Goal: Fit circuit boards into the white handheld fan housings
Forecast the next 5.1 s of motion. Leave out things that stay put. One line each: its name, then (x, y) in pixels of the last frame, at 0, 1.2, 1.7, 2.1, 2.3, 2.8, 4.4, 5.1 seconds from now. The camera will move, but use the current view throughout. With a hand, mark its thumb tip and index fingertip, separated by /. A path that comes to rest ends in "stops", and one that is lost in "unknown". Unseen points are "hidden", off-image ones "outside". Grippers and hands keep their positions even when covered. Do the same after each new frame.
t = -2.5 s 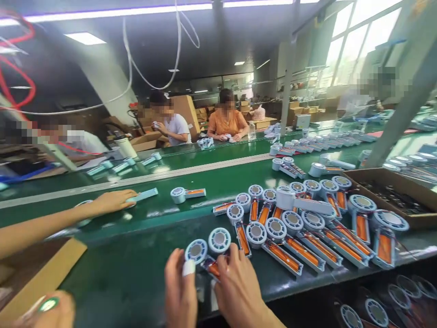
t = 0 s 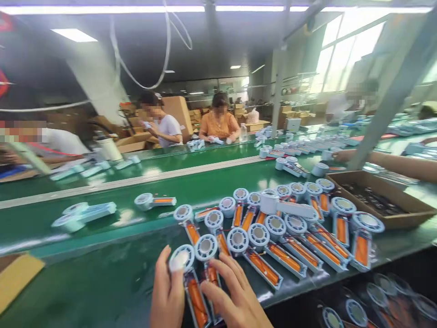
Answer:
white handheld fan housing with orange battery: (190, 281) hidden (183, 278) (183, 278) (183, 278) (183, 282) (180, 309) (178, 297)
white handheld fan housing with orange battery: (211, 271) (200, 273) stops
narrow black circuit board: hidden hidden (332, 193) outside (147, 324) (138, 318) hidden outside
right hand: (201, 316)/(200, 290) (352, 205)/(352, 200) (323, 191)/(317, 187) (172, 308)/(158, 303) (186, 276)/(181, 277) (200, 295)/(186, 300) (184, 308)/(172, 320) outside

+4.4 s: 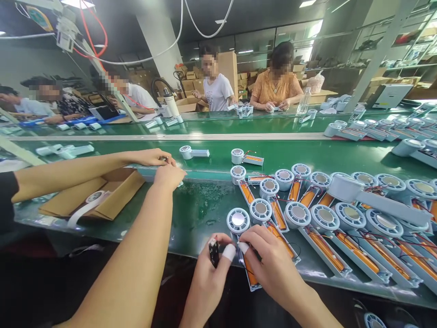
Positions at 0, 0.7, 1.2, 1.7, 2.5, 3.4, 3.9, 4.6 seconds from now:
white handheld fan housing with orange battery: (243, 243) (238, 234) (243, 245) (240, 237) (243, 246) (235, 248) (240, 250) (239, 244)
narrow black circuit board: hidden (210, 246) (214, 253) (220, 252) (229, 250) (222, 249) (223, 251) (224, 254)
right hand: (247, 245)/(237, 248) (241, 256)/(228, 251) (240, 252)/(232, 256) (243, 245)/(237, 253) (244, 242)/(233, 245) (257, 249)/(245, 244) (238, 242)/(235, 238) (242, 257)/(228, 259)

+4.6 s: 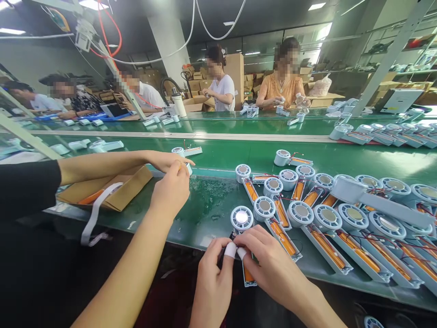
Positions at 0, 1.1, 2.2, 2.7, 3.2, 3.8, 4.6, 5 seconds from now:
white handheld fan housing with orange battery: (244, 237) (245, 243) (247, 246) (248, 246) (247, 245) (247, 247) (243, 244) (242, 255)
narrow black circuit board: (229, 244) (231, 244) (227, 252) (230, 249) (231, 248) (234, 243) (258, 280) (274, 289)
left hand: (220, 207)/(221, 211) (179, 180)/(189, 181) (190, 197)/(194, 201) (216, 222)/(215, 210) (229, 252)/(233, 240) (230, 250)/(241, 238) (245, 249)/(244, 240) (248, 247)/(248, 234)
right hand: (246, 249)/(233, 249) (246, 236)/(235, 236) (243, 234)/(244, 233) (248, 236)/(243, 236) (247, 240)/(235, 241) (244, 239)/(234, 239) (247, 245)/(244, 249) (257, 252)/(257, 257)

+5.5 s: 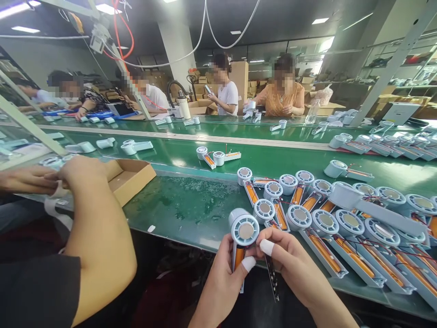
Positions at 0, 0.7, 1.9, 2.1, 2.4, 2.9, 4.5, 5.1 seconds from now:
white handheld fan housing with orange battery: (241, 246) (240, 241) (239, 241) (239, 242) (241, 243) (244, 235) (247, 213) (247, 213)
narrow black circuit board: (272, 276) (269, 250) (256, 256) (261, 265) (254, 253) (254, 245) hidden (255, 220)
left hand: (253, 255)/(247, 235) (244, 241)/(242, 233) unknown
right hand: (260, 242)/(258, 248) (266, 249)/(258, 248) (253, 255)/(251, 259) (252, 266)/(252, 246) (262, 269)/(253, 241) (258, 261)/(252, 232) outside outside

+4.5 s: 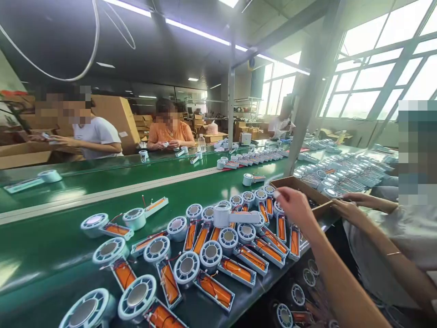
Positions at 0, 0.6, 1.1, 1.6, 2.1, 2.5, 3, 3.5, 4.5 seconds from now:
white handheld fan housing with orange battery: (150, 308) (150, 308) (150, 308) outside outside outside outside outside outside
right hand: (274, 197)/(273, 198) (288, 187)/(290, 185) outside outside outside outside outside outside outside

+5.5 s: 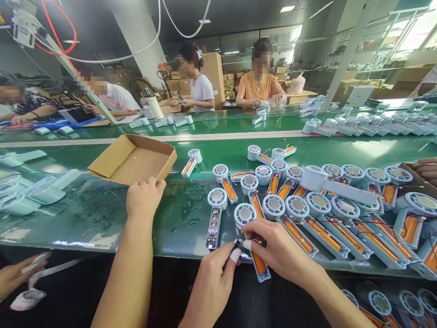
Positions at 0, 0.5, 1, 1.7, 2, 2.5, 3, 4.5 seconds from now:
white handheld fan housing with orange battery: (251, 237) (246, 240) (245, 239) (249, 252) (250, 253) (248, 252) (249, 252) (224, 210)
narrow black circuit board: (235, 248) (225, 250) (223, 248) (232, 250) (232, 255) (222, 259) (224, 261) hidden
left hand: (235, 250)/(244, 260) (231, 247)/(237, 245) (225, 254)/(232, 243) (225, 261)/(234, 250) (231, 260)/(237, 246) (232, 255)/(234, 255) (227, 263)/(230, 247) unknown
right hand: (251, 240)/(240, 239) (255, 233)/(247, 231) (249, 238)/(242, 241) (252, 256)/(228, 239) (250, 258)/(225, 229) (241, 254)/(230, 255) (245, 247)/(242, 257) unknown

